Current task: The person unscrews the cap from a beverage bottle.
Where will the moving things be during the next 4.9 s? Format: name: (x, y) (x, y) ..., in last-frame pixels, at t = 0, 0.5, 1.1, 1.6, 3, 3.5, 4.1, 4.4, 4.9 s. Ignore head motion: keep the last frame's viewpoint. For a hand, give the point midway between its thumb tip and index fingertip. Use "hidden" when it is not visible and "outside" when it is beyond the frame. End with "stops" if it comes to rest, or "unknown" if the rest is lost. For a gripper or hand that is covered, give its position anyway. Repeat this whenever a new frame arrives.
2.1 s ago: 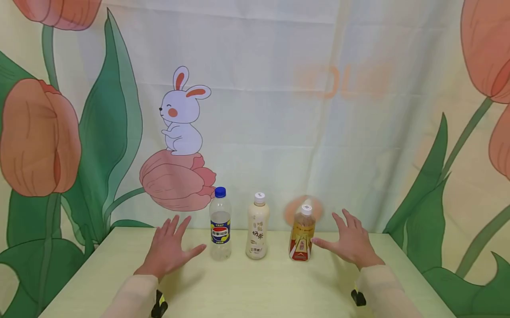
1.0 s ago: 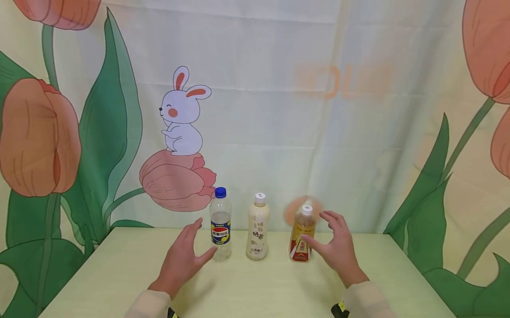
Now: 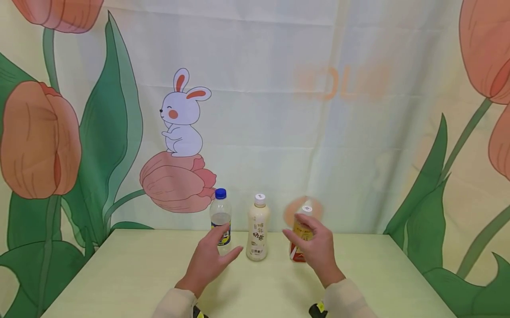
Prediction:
left hand: (233, 227) (240, 227) (246, 226) (250, 226) (254, 221) stops
right hand: (279, 215) (272, 214) (261, 206) (260, 202) (251, 193) stops

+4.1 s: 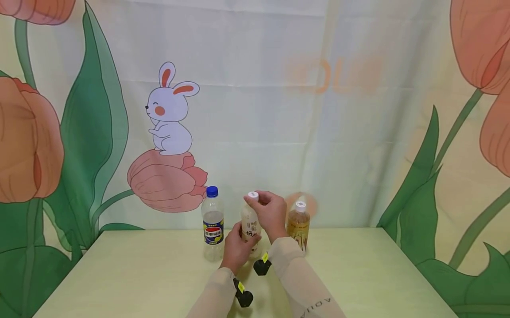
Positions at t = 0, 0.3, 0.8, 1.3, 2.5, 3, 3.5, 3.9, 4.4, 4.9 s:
milk tea bottle with white cap: (251, 227) (251, 227) (251, 227) (252, 227) (253, 229) (255, 233) (258, 237) (260, 244) (260, 253) (259, 260)
left hand: (248, 220) (248, 220) (248, 221) (248, 220) (250, 223) (252, 225) (254, 229) (255, 234) (258, 242) (258, 247)
right hand: (243, 191) (243, 191) (243, 191) (244, 191) (246, 192) (248, 195) (249, 195) (251, 200) (252, 208) (250, 214)

